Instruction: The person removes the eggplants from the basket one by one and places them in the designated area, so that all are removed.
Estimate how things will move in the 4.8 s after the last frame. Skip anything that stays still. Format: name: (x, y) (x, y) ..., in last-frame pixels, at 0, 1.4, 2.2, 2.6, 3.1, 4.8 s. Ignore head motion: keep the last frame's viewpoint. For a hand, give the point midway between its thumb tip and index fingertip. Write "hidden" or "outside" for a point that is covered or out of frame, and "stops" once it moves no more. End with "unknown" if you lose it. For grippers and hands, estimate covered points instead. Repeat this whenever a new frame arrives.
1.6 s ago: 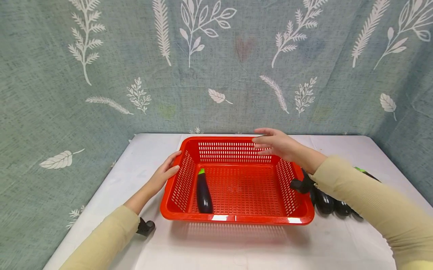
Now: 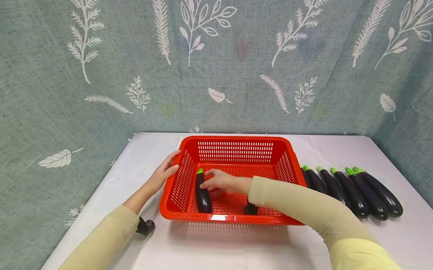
dark purple eggplant with green stem: (202, 194) (195, 186) (211, 169) (241, 161) (278, 163) hidden
right hand: (195, 180) (189, 174) (204, 155) (234, 145) (271, 146) unknown

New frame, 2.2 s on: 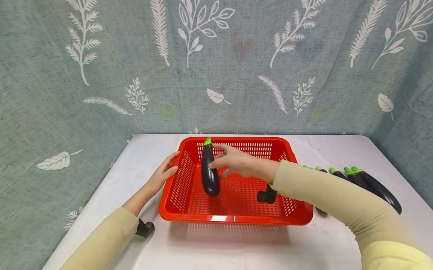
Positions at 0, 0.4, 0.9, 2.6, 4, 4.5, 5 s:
dark purple eggplant with green stem: (210, 170) (240, 162) (276, 163) hidden hidden hidden (396, 187)
right hand: (203, 156) (233, 146) (270, 146) unknown

